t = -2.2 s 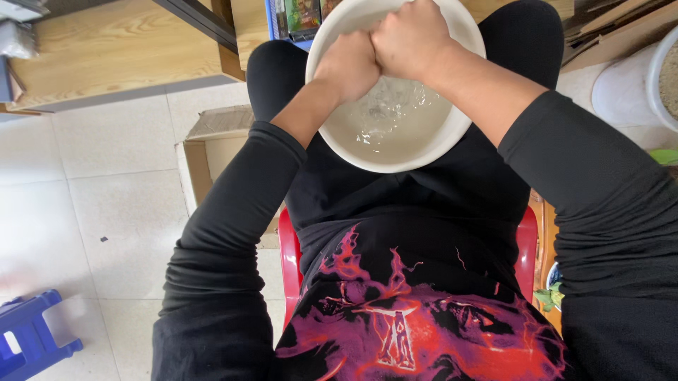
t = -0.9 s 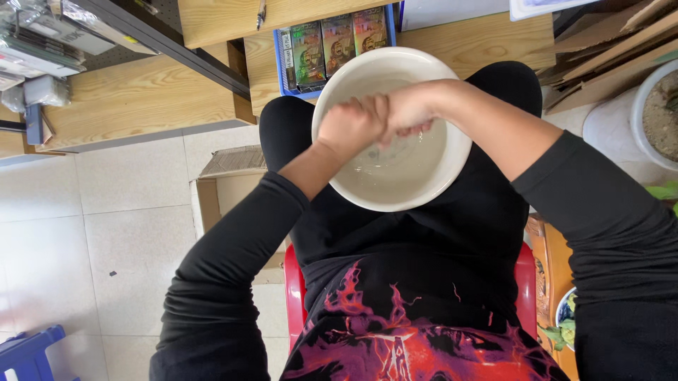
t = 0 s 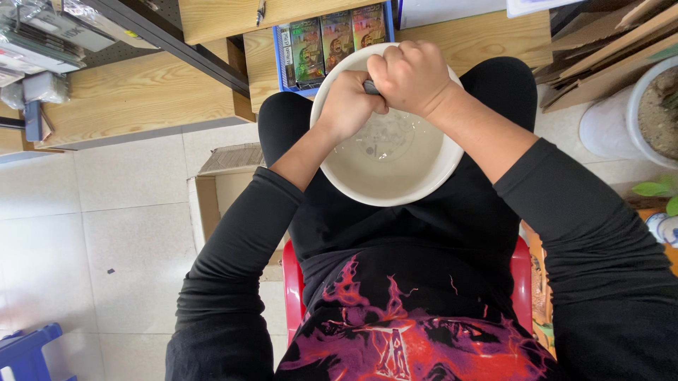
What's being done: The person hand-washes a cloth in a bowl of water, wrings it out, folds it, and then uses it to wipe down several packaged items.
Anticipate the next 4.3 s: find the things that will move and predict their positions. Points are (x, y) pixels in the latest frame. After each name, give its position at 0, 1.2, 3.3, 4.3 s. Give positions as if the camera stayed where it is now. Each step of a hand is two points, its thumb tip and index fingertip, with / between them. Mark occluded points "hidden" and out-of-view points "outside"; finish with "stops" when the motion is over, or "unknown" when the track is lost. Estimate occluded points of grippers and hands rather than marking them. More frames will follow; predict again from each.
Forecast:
grey cloth: (371, 87) (380, 50) (388, 69) (408, 103)
left hand: (381, 111)/(381, 103) (386, 85)/(377, 54) (374, 93)/(388, 101) (404, 143)/(417, 101)
right hand: (395, 71)/(392, 76) outside/(410, 29) unknown

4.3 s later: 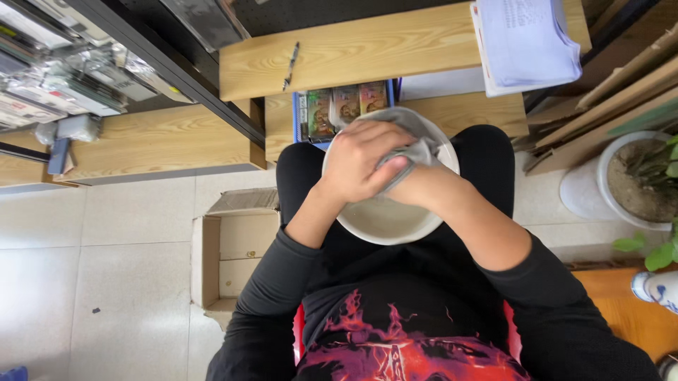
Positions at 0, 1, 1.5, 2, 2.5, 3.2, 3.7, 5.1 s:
grey cloth: (411, 146) (383, 162) (263, 148) (238, 179) (266, 152) (357, 113) (366, 122) (377, 128)
white plastic basin: (390, 180) (390, 180) (390, 180) (390, 172) (418, 123) (581, 181) (531, 214) (525, 172)
white lined notebook: (524, 40) (524, 40) (524, 40) (524, 40) (524, 40) (524, 40) (524, 40) (533, 7)
left hand: (409, 174)/(419, 145) (378, 178)/(365, 100) (199, 105)/(226, 114) (197, 140)/(211, 157) (234, 121)/(249, 132) (332, 86)/(345, 84) (345, 94)/(352, 98) (367, 107)/(362, 119)
right hand: (385, 171)/(369, 156) (339, 170)/(320, 161) (335, 187)/(317, 159) (411, 133)/(423, 132) (473, 110)/(479, 107) (627, 225)/(639, 215) (533, 253)/(544, 255) (568, 50)/(586, 34)

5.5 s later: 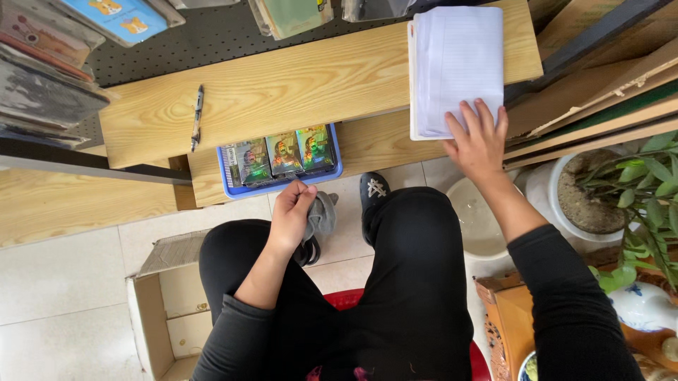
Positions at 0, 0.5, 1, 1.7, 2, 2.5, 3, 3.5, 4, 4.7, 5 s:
grey cloth: (321, 214) (323, 212) (303, 264) (293, 250) (293, 257) (305, 253) stops
white lined notebook: (457, 72) (449, 119) (321, 175) (327, 151) (338, 141) (299, 159) (294, 151) (305, 157) (322, 155) (456, 66) (456, 67)
left hand: (312, 187)/(311, 202) (316, 186)/(309, 186) (313, 196)/(309, 178) (311, 195)/(306, 184) (318, 202)/(318, 191) (333, 224)/(322, 182) (314, 218)/(312, 191) (312, 221)/(310, 194) (315, 225)/(317, 198) (325, 208)/(323, 196) (322, 206)/(321, 194)
right hand: (441, 136)/(447, 115) (496, 163)/(516, 145) (335, 241)/(319, 243) (374, 190)/(381, 181) (384, 185)/(391, 177) (357, 206)/(349, 201) (329, 223)/(316, 218) (354, 201)/(352, 186) (389, 181)/(389, 164) (488, 106)/(504, 101) (496, 99)/(523, 101)

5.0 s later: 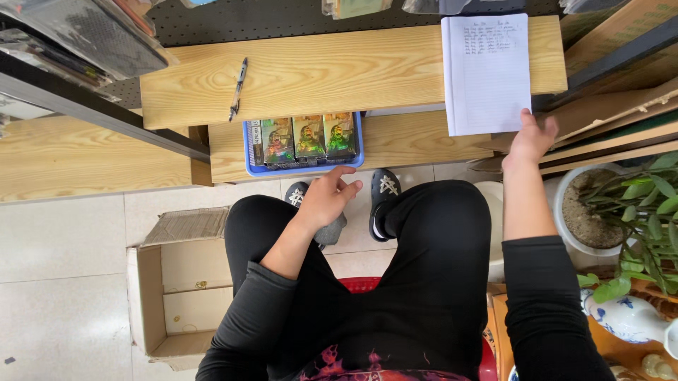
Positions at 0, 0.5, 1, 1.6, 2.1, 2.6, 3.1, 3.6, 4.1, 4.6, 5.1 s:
grey cloth: (332, 230) (335, 241) (340, 237) (340, 235) (346, 220) (353, 248) (342, 222) (327, 204) (341, 105) (367, 151) (342, 109)
black and silver pen: (238, 89) (238, 89) (235, 84) (487, 66) (491, 82) stops
left hand: (360, 183)/(355, 173) (369, 194)/(364, 187) (378, 195)/(370, 189) (381, 201)/(377, 192) (416, 234)/(420, 204) (378, 206)/(380, 206) (353, 176)/(350, 177) (332, 151)/(316, 134) (329, 109)/(325, 75) (354, 157)/(353, 117) (281, 113)/(278, 105)
right hand: (524, 106)/(547, 112) (287, 124)/(249, 110) (247, 119)/(221, 113) (492, 91)/(488, 82) (419, 95)/(421, 83) (368, 139)/(376, 136) (307, 304)/(312, 294) (333, 175)/(335, 163) (351, 93)/(352, 89) (360, 116)/(355, 107) (406, 87)/(407, 79)

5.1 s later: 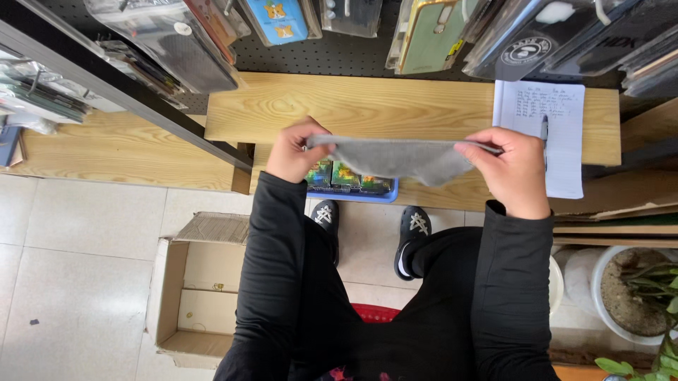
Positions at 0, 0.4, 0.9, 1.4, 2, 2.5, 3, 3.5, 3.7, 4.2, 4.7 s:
grey cloth: (394, 158) (393, 148) (390, 108) (391, 124) (386, 126) (387, 128) (389, 123) (389, 128) (385, 127) (380, 130) (385, 124)
left hand: (336, 152)/(335, 145) (333, 129)/(337, 129) (343, 98)/(344, 88) (315, 86)/(310, 98) (335, 119)/(338, 113) (339, 157)/(341, 143) (342, 143)/(341, 135) (330, 104)/(328, 104) (331, 106)/(325, 102) (328, 109)/(321, 98) (325, 107)/(316, 97)
right hand: (461, 148)/(462, 142) (467, 120)/(463, 122) (446, 99)/(444, 96) (490, 99)/(486, 107) (438, 119)/(437, 111) (417, 169)/(422, 142) (435, 140)/(433, 136) (448, 124)/(452, 114) (448, 135)/(448, 117) (448, 136)/(447, 130) (452, 128)/(460, 118)

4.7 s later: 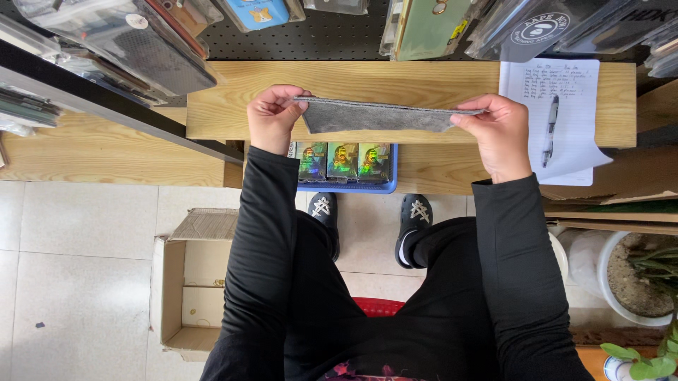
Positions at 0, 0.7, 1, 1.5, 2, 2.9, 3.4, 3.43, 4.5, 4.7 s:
grey cloth: (378, 115) (383, 114) (381, 108) (381, 109) (381, 115) (386, 99) (388, 100) (388, 101) (385, 105) (384, 118)
left hand: (311, 99)/(300, 88) (310, 102)/(298, 88) (310, 98)/(298, 83) (305, 96)/(299, 91) (307, 99)/(301, 96) (361, 96)/(362, 77) (376, 105)/(354, 71) (376, 105)/(352, 70) (337, 151)/(347, 108) (328, 142)/(333, 130)
right hand: (452, 118)/(461, 105) (470, 99)/(471, 93) (473, 100)/(474, 89) (473, 100)/(477, 91) (467, 110)/(468, 104) (396, 89)/(398, 76) (394, 106)/(406, 79) (399, 104)/(411, 78) (428, 145)/(416, 116) (439, 146)/(430, 138)

